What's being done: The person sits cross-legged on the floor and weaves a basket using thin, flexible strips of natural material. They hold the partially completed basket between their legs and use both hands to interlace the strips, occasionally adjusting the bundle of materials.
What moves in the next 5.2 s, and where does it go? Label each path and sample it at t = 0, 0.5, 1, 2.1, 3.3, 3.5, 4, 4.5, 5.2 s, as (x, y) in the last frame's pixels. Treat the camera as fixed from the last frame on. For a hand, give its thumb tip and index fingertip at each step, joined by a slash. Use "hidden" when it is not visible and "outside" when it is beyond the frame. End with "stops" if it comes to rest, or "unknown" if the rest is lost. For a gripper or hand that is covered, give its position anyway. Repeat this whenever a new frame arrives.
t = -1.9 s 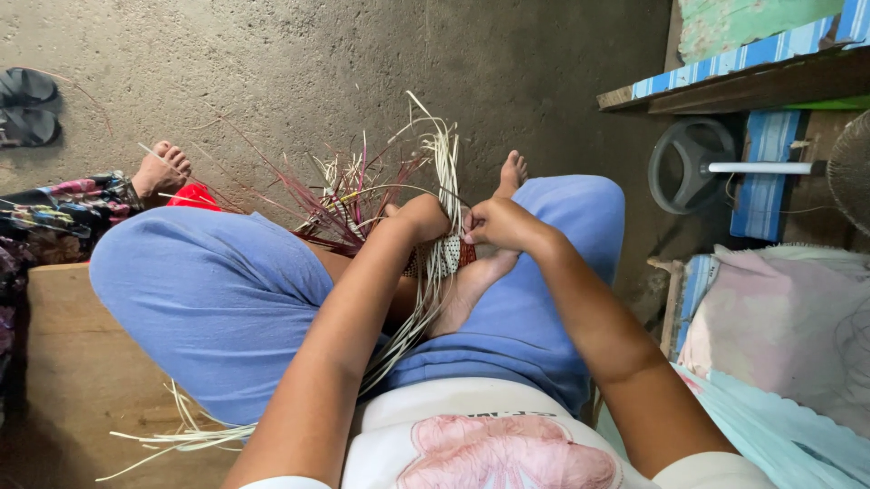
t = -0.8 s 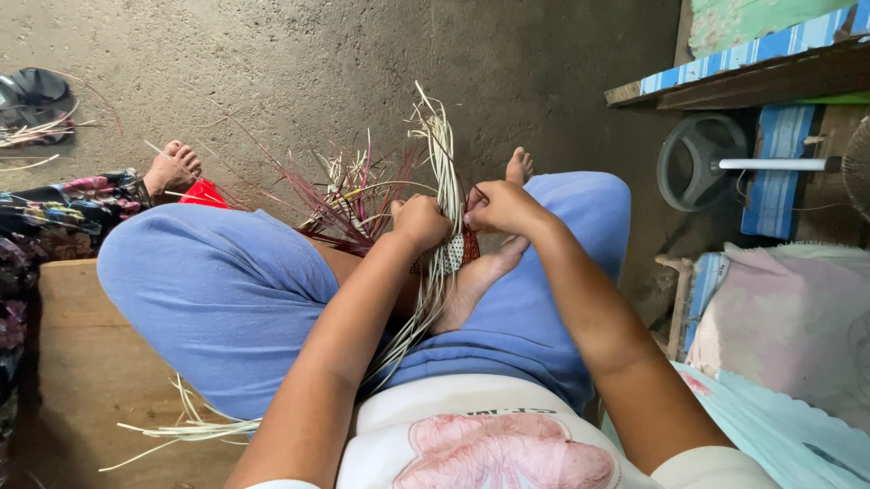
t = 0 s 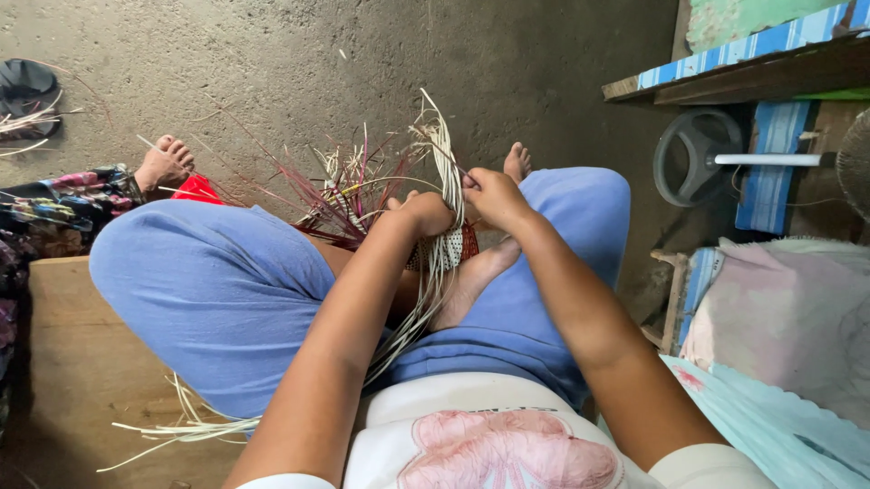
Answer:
left hand: (454, 210)/(442, 219) (454, 212)/(444, 216) (449, 212)/(440, 217) (448, 215)/(441, 219) (463, 193)/(459, 184) (464, 178)/(460, 167) (450, 126)/(429, 103) (446, 122)/(431, 98) (397, 103)/(387, 74)
right hand: (462, 195)/(466, 189) (457, 233)/(451, 202) (464, 218)/(466, 204) (463, 145)/(455, 163) (462, 241)/(474, 204) (465, 194)/(479, 183) (469, 279)/(459, 272) (410, 230)/(411, 209) (533, 318)/(522, 328)

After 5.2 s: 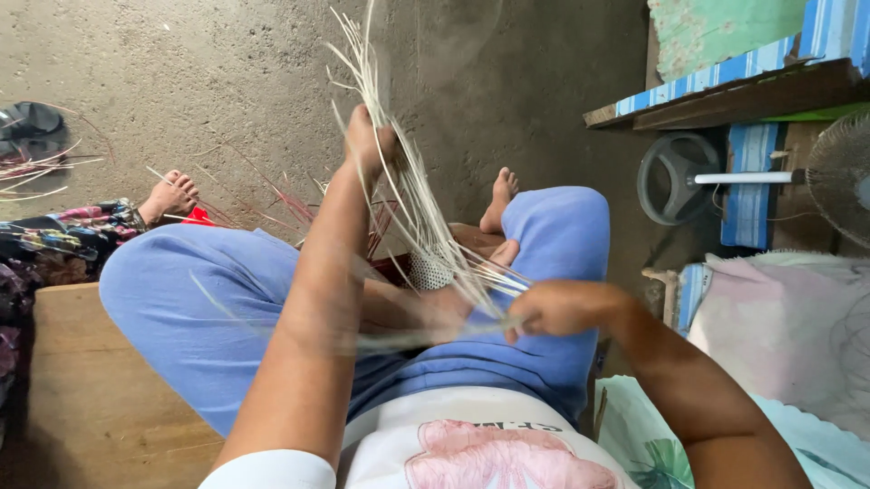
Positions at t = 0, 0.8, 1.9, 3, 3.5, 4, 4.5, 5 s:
left hand: (385, 135)/(375, 110) (536, 267)/(537, 220) (409, 234)/(380, 209) (448, 244)/(443, 242) (445, 236)/(436, 233) (445, 236)/(435, 234) (442, 235)/(435, 234) (440, 244)/(433, 240)
right hand: (519, 331)/(509, 341) (541, 126)/(589, 94) (446, 254)/(425, 219) (537, 365)/(519, 343) (449, 238)/(446, 234) (453, 242)/(451, 243) (446, 250)/(449, 249) (449, 235)/(445, 231)

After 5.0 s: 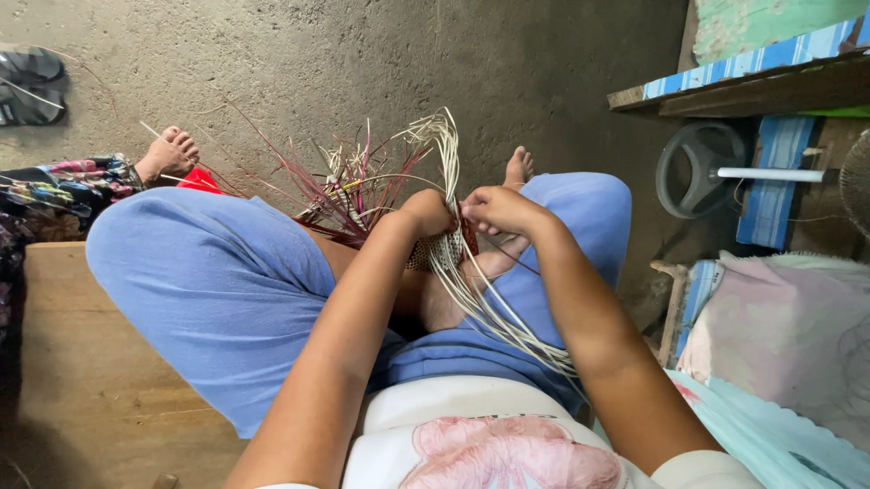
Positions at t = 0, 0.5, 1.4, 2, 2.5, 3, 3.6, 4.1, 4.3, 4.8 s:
partly woven basket with loose cream and maroon strips: (432, 246) (433, 244) (413, 249) (421, 251) (420, 251) (425, 258) (418, 254) stops
left hand: (456, 222)/(449, 216) (457, 214)/(450, 214) (412, 175)/(399, 159) (413, 227)/(406, 233) (416, 232)/(407, 236) (412, 215)/(401, 216) (465, 262)/(470, 243) (464, 262)/(469, 242) (464, 265)/(468, 252) (464, 267)/(469, 251)
right hand: (466, 212)/(462, 209) (469, 230)/(455, 202) (411, 227)/(417, 216) (419, 219)/(422, 216) (406, 129)/(410, 122) (464, 221)/(469, 208) (521, 143)/(502, 146) (474, 189)/(472, 175) (471, 224)/(469, 218) (464, 219)/(471, 219)

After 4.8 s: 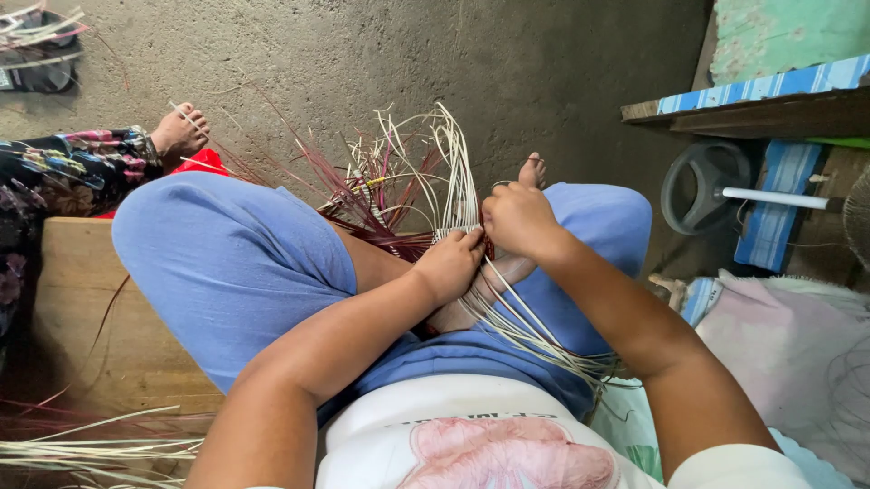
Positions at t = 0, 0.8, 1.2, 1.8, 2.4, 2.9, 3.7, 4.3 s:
partly woven basket with loose cream and maroon strips: (432, 247) (445, 249) (444, 246) (446, 244) (456, 238) (448, 244) stops
left hand: (478, 261)/(485, 245) (482, 199)/(476, 191) (474, 207)/(470, 196) (503, 217)/(498, 203) (538, 123)/(549, 107) (485, 204)/(478, 202) (512, 202)/(484, 207) (593, 142)/(609, 148)

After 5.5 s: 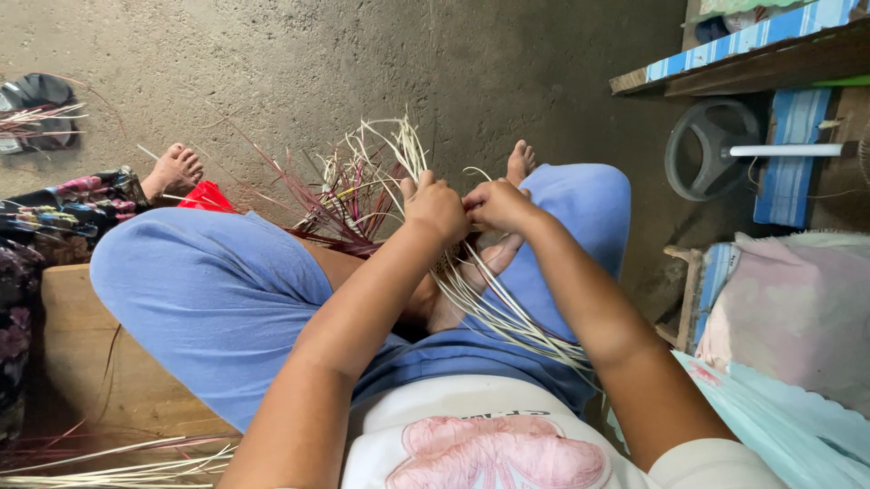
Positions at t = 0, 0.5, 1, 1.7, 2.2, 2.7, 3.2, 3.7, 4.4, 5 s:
partly woven basket with loose cream and maroon strips: (438, 250) (438, 249) (437, 247) (436, 246) (431, 242) (423, 241) (423, 239) (420, 239) (414, 233) (405, 221)
left hand: (471, 211)/(453, 212) (564, 157)/(562, 166) (465, 213)/(462, 207) (461, 205)/(446, 210) (476, 215)/(462, 215) (396, 270)/(382, 285) (397, 260)/(387, 267) (394, 230)/(377, 246) (344, 238)/(327, 253) (150, 192)/(141, 191)
right hand: (467, 216)/(463, 210) (460, 219)/(476, 199) (466, 207)/(467, 202) (461, 213)/(455, 207) (474, 179)/(472, 170) (455, 210)/(454, 206) (457, 210)/(455, 207) (455, 224)/(439, 190) (450, 211)/(441, 195) (439, 179)/(433, 176)

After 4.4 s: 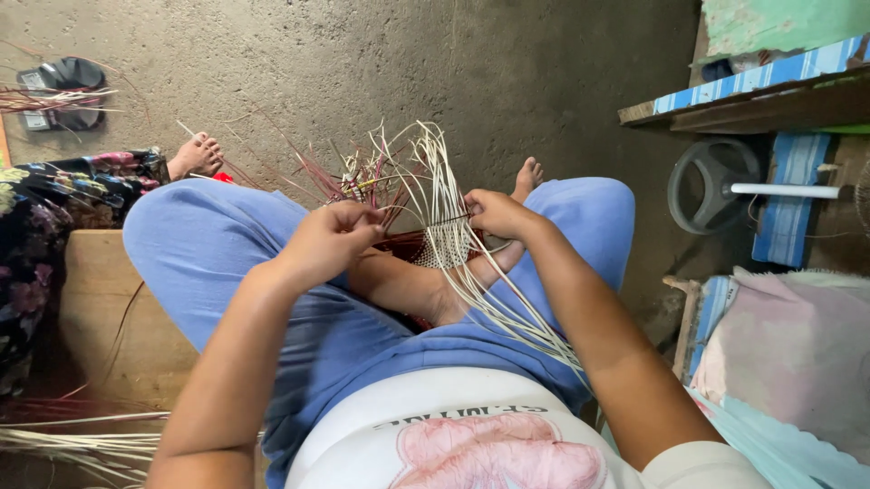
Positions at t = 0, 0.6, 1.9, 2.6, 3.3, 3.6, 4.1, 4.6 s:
left hand: (379, 235)/(361, 248) (202, 176)/(192, 175) (108, 229)/(113, 228) (397, 211)/(397, 214) (401, 210)/(401, 214) (406, 210)/(404, 206) (405, 213)/(402, 215) (405, 216)/(400, 218)
right hand: (471, 223)/(463, 207) (465, 191)/(459, 187) (423, 208)/(427, 204) (426, 196)/(435, 201) (427, 205)/(432, 214) (426, 201)/(430, 203) (428, 189)/(427, 182) (472, 200)/(472, 189)

